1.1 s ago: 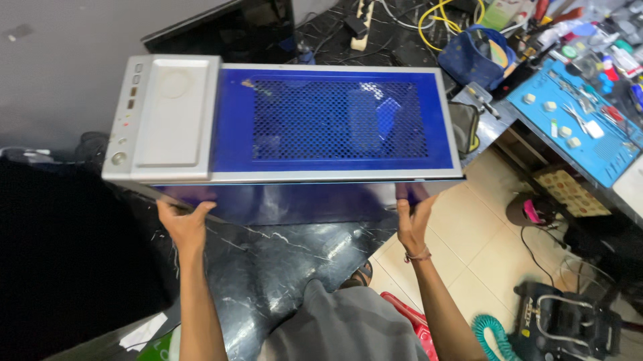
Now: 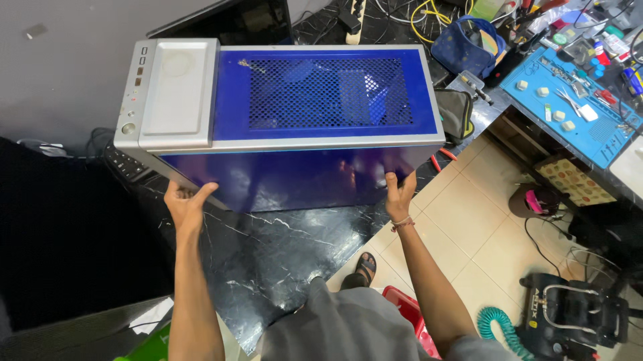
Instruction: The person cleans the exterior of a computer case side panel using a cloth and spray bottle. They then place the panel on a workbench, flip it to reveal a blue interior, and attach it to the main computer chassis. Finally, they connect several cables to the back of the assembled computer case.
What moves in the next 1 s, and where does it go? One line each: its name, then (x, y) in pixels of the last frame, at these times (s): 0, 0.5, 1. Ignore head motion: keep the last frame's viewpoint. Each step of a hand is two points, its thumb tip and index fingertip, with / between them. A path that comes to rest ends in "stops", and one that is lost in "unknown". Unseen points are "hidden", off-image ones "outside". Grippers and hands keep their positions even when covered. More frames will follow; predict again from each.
blue and silver computer case: (291, 130) (287, 151) (284, 167)
left hand: (221, 190)/(194, 175) (223, 217)/(197, 203) (222, 225)/(196, 222)
right hand: (391, 173)/(397, 161) (400, 180)/(409, 162) (401, 160)/(406, 153)

